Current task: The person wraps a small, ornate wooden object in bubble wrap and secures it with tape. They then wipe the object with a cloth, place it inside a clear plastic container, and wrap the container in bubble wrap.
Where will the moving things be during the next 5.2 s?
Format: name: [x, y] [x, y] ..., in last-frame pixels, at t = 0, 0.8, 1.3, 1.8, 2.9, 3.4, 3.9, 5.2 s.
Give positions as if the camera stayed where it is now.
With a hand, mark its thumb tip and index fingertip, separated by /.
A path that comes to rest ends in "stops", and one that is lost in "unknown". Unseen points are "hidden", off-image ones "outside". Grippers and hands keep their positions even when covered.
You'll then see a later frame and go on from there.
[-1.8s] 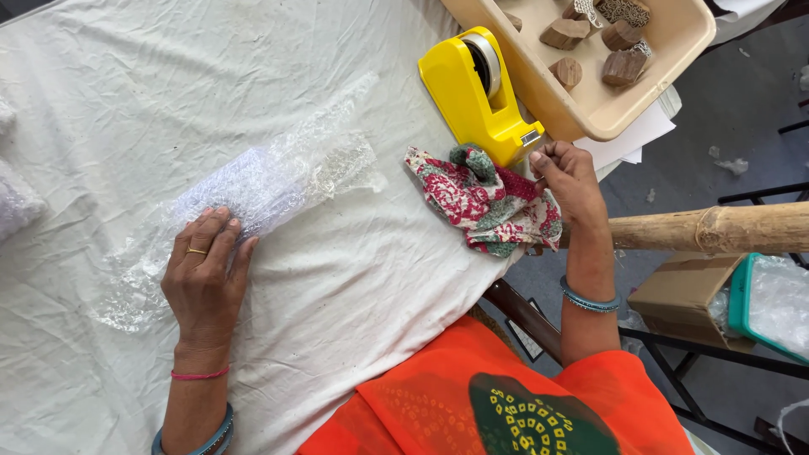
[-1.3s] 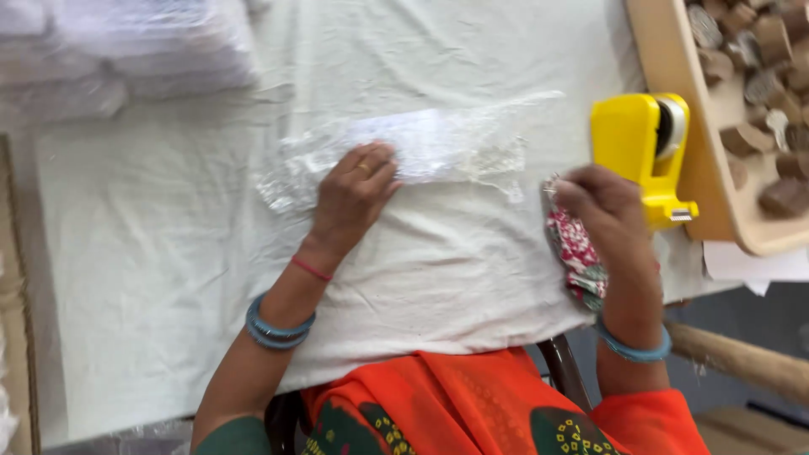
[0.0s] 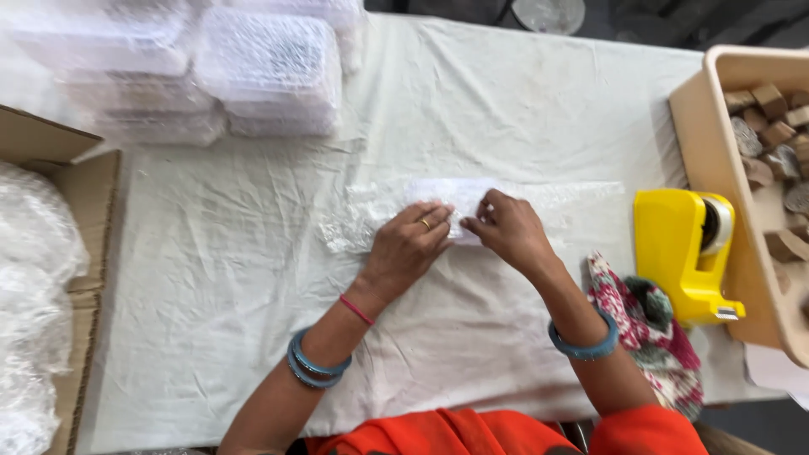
clear plastic container in bubble wrap: [449, 210] [458, 206] [449, 208] [445, 213] [450, 206] [443, 204] [443, 202] [442, 194]
left hand: [450, 237]/[448, 222] [474, 231]/[467, 205] [487, 237]/[494, 209] [500, 247]/[506, 219] [503, 236]/[507, 209] [501, 233]/[504, 206] [505, 230]/[499, 209] [509, 223]/[499, 211]
right hand: [462, 220]/[483, 221] [495, 253]/[494, 218] [517, 258]/[525, 235] [513, 230]/[518, 228] [557, 211]/[566, 198] [551, 216]/[555, 194] [517, 226]/[521, 222] [510, 212]/[539, 209]

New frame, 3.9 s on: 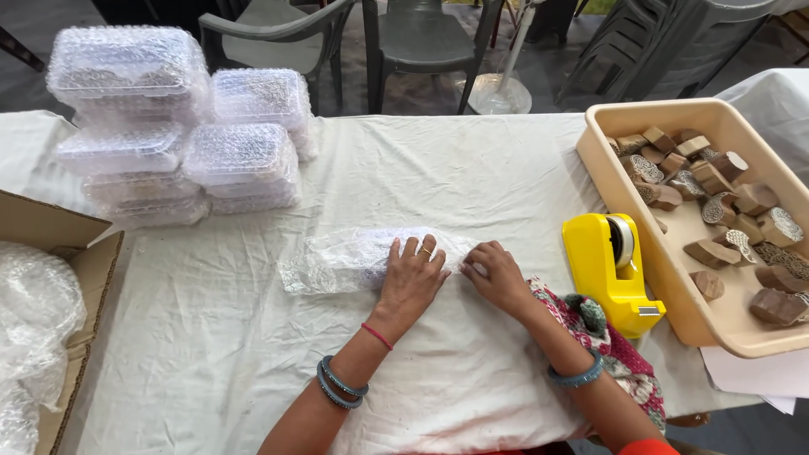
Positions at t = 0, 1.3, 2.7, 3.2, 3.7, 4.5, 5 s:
clear plastic container in bubble wrap: [392, 257] [390, 249] [373, 263] [385, 261] [376, 259] [364, 260] [365, 260]
left hand: [447, 272]/[438, 255] [447, 265]/[437, 256] [430, 280]/[407, 226] [389, 249]/[391, 242] [407, 265]/[409, 237] [328, 258]/[331, 248] [375, 290]/[374, 264]
right hand: [462, 269]/[466, 266] [453, 258]/[481, 252] [434, 227]/[429, 235] [422, 252]/[418, 241] [403, 274]/[401, 241] [402, 276]/[386, 255] [393, 264]/[387, 247]

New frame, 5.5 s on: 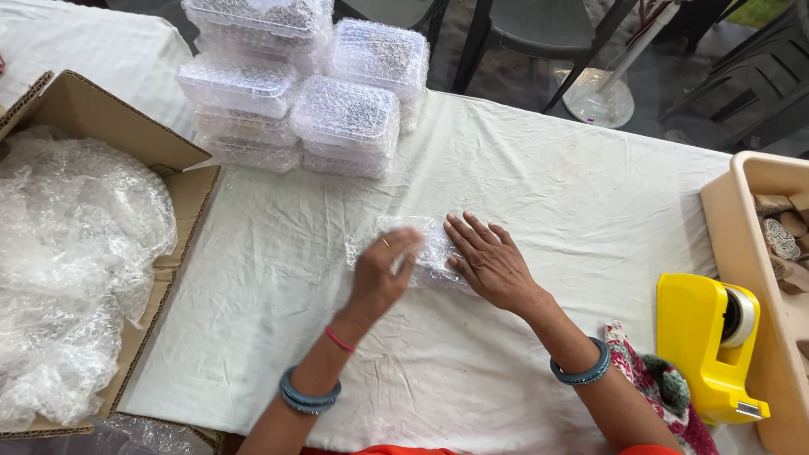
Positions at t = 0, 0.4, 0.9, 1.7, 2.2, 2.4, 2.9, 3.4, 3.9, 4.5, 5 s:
clear plastic container in bubble wrap: [436, 250] [439, 251] [444, 254] [454, 254] [453, 256] [456, 258] [460, 258] [464, 259] [460, 261] [471, 260] [464, 258]
left hand: [414, 251]/[421, 236] [416, 234]/[428, 226] [399, 258]/[408, 253] [412, 259]/[410, 248] [399, 254]/[379, 227] [401, 254]/[381, 242] [409, 233]/[398, 232] [447, 234]/[435, 223] [411, 223]/[410, 204] [470, 286]/[452, 234] [473, 287]/[460, 235]
right hand: [451, 260]/[448, 224] [451, 260]/[448, 225] [456, 265]/[423, 237] [448, 270]/[420, 240] [449, 269]/[421, 246] [449, 268]/[423, 249] [445, 269]/[423, 249] [452, 269]/[440, 209] [455, 259]/[447, 245] [481, 248]/[467, 240] [480, 246]/[463, 213]

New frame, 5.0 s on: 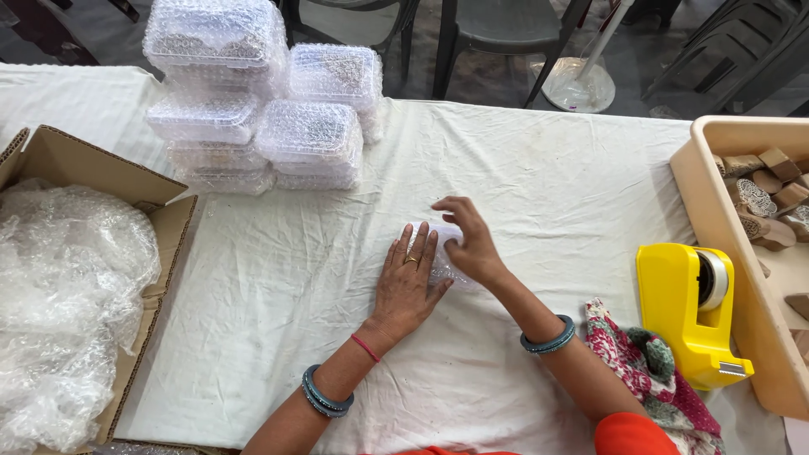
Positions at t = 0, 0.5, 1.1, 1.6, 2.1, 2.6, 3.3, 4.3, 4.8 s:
left hand: [452, 279]/[432, 231] [446, 270]/[433, 240] [441, 264]/[436, 243] [415, 243]/[414, 235] [453, 269]/[435, 240] [390, 237]/[390, 215] [432, 260]/[428, 236] [453, 285]/[445, 252] [452, 288]/[445, 253]
right hand: [455, 239]/[433, 209] [446, 241]/[424, 197] [466, 267]/[453, 252] [457, 269]/[445, 256] [454, 266]/[449, 255] [459, 268]/[441, 248] [458, 268]/[441, 249] [468, 256]/[459, 241] [478, 273]/[476, 244]

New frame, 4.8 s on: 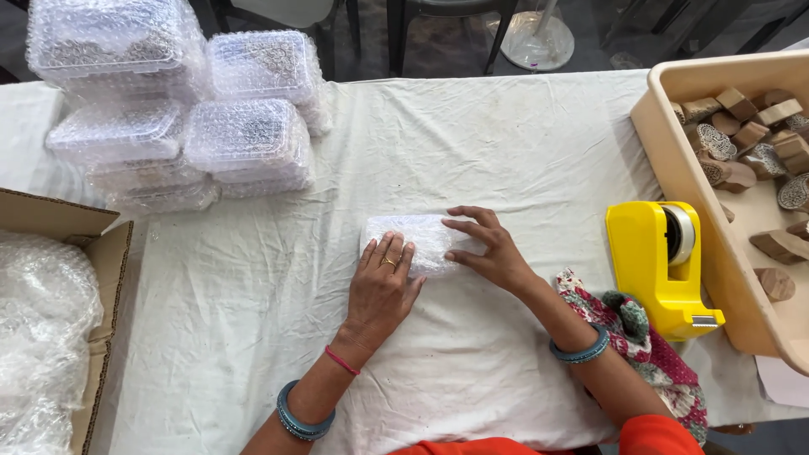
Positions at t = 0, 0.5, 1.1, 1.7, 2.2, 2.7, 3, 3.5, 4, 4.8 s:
strip of clear tape: hidden hidden hidden hidden hidden hidden hidden hidden [694, 269] [693, 329]
left hand: [422, 278]/[410, 242] [417, 277]/[407, 243] [390, 256]/[394, 233] [409, 266]/[405, 236] [415, 272]/[400, 234] [426, 286]/[408, 249] [412, 290]/[398, 258] stops
right hand: [446, 259]/[440, 229] [426, 255]/[410, 235] [427, 256]/[410, 237] [422, 252]/[408, 237] [418, 254]/[410, 238] [415, 257]/[407, 219] [573, 278]/[577, 252] [699, 289]/[693, 288] [707, 288]/[702, 290] [696, 338]/[693, 352]

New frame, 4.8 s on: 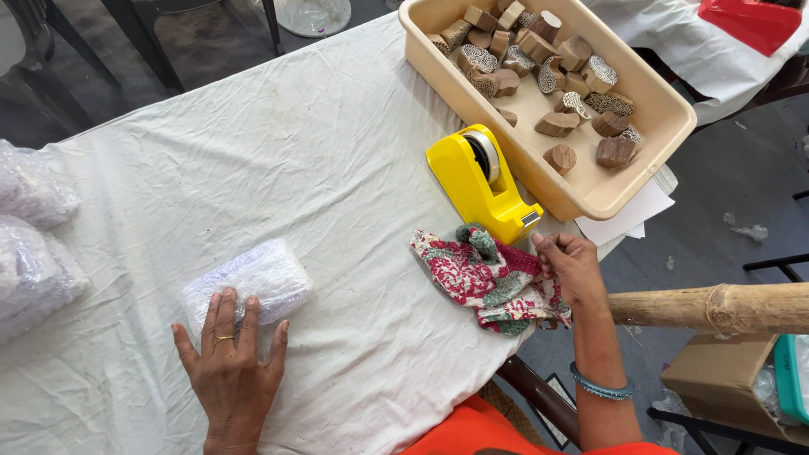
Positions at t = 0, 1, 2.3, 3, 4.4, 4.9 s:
clear plastic container in bubble wrap: [248, 288] [256, 290] [265, 283] [249, 289] stops
left hand: [282, 328]/[254, 304] [293, 320]/[260, 295] [299, 318]/[265, 292] [284, 322]/[251, 295] [280, 329]/[253, 301] [283, 330]/[252, 300]
right hand: [538, 239]/[541, 251] [306, 269]/[330, 265] [269, 273]/[299, 238] [509, 171]/[511, 165] [541, 235]/[540, 234] [546, 233]/[551, 236]

